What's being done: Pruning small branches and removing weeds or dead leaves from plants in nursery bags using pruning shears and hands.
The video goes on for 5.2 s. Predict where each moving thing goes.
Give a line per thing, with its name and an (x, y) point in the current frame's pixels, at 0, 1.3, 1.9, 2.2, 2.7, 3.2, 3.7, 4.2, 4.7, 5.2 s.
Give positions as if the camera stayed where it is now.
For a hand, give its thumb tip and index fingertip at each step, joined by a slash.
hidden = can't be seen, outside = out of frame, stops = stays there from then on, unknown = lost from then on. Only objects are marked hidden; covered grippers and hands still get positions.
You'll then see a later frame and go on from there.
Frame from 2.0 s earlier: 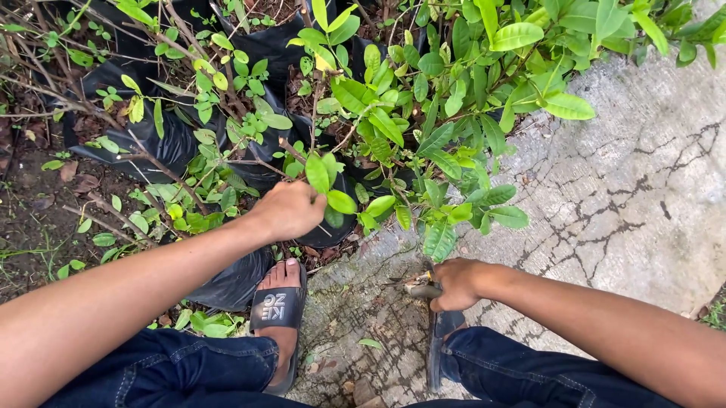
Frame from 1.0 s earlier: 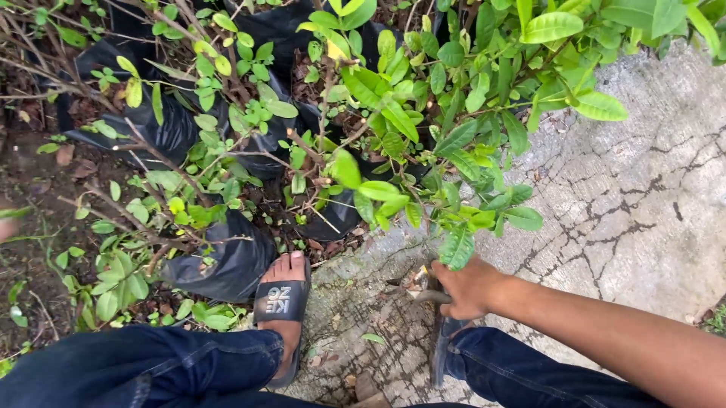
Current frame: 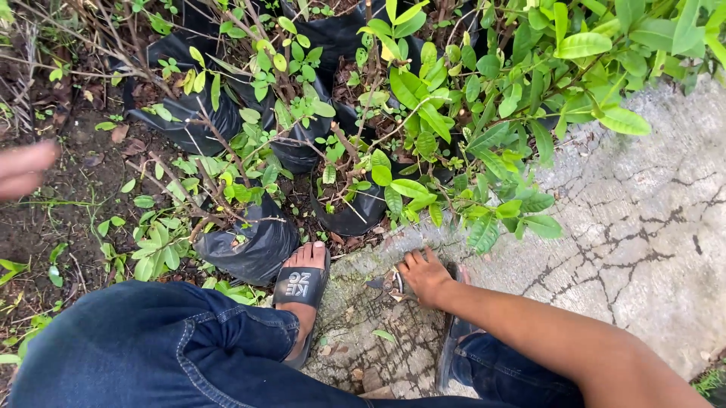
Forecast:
left hand: (5, 155)/(49, 105) (364, 197)/(352, 194) (343, 206)/(356, 185) (345, 212)/(355, 192) (347, 211)/(359, 188) (333, 218)/(350, 167) (310, 158)/(320, 155) (330, 138)/(334, 132) (314, 173)/(318, 172) (323, 207)/(315, 212)
right hand: (422, 294)/(407, 264) (387, 203)/(408, 186) (390, 182)/(385, 172) (367, 177)/(370, 167) (382, 170)/(377, 167) (331, 74)/(305, 35) (388, 130)/(376, 123) (385, 160)/(390, 167) (380, 175)/(378, 170) (331, 144)/(327, 144)

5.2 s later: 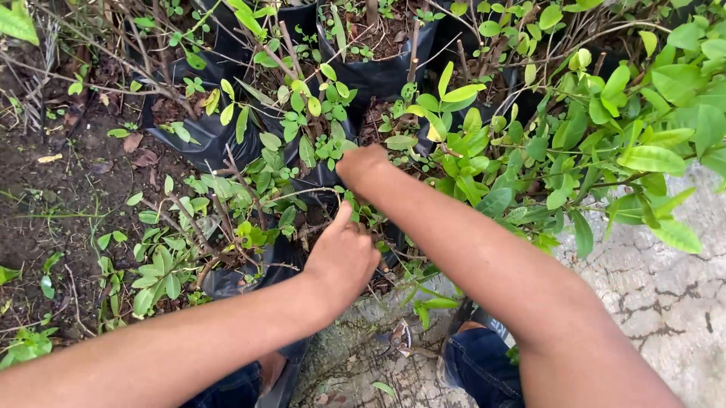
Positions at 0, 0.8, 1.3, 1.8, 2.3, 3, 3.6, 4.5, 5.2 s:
green weed clump: hidden (358, 205) (358, 205) (358, 205) (355, 211) (231, 130) hidden hidden hidden
left hand: (355, 256)/(345, 260) (345, 264)/(345, 261) (357, 266)/(352, 245) (354, 264)/(353, 259) (355, 265)/(355, 258) (352, 270)/(345, 261) (352, 267)/(351, 259) (347, 272)/(349, 260) (342, 280)/(351, 257)
right hand: (363, 178)/(357, 176) (377, 160)/(374, 154) (325, 137)/(300, 114) (353, 183)/(351, 185) (356, 193)/(358, 195) (277, 154)/(257, 103) (345, 176)/(338, 179) (346, 182)/(346, 188) (372, 197)/(372, 194)

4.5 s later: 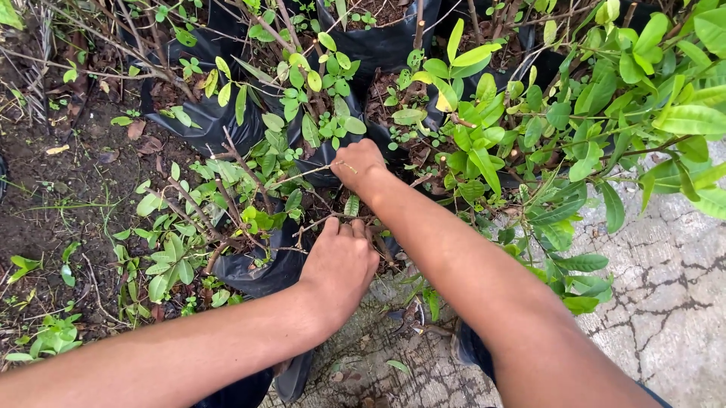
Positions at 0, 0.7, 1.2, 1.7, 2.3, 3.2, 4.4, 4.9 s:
left hand: (349, 260)/(351, 247) (344, 268)/(354, 244) (346, 263)/(361, 240) (345, 260)/(361, 235) (355, 227)/(365, 204) (382, 238)/(387, 261) (367, 239)/(361, 259) (359, 240)/(356, 253)
right hand: (349, 165)/(350, 171) (377, 180)/(376, 177) (341, 161)/(343, 148) (349, 183)/(348, 189) (400, 162)/(394, 150) (412, 283)/(403, 272) outside outside

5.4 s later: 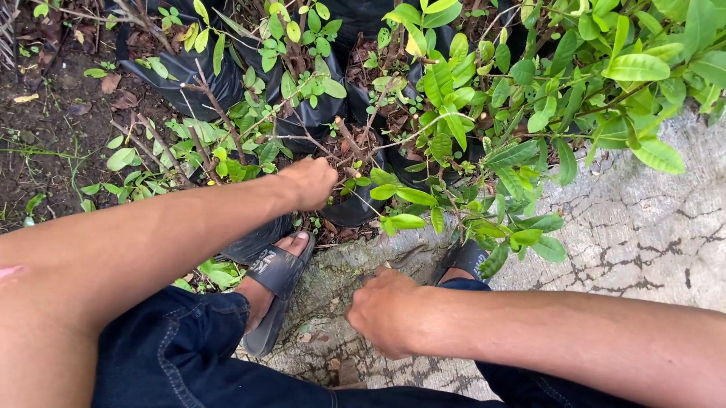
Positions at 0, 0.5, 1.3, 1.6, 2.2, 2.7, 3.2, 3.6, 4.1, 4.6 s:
left hand: (313, 189)/(315, 191) (318, 180)/(314, 179) (333, 194)/(334, 207) (327, 183)/(330, 188) (331, 185)/(335, 185) (331, 183)/(338, 182) (330, 185)/(336, 184) (350, 194)/(333, 171) (361, 206)/(353, 215) (345, 217)/(345, 219)
right hand: (391, 344)/(381, 327) (392, 326)/(389, 306) (373, 306)/(379, 292) (343, 223)/(361, 225) (338, 191)/(329, 197) (342, 192)/(337, 186) (360, 198)/(344, 184) (386, 265)/(384, 246) (410, 265)/(402, 248) (411, 290)/(411, 287)

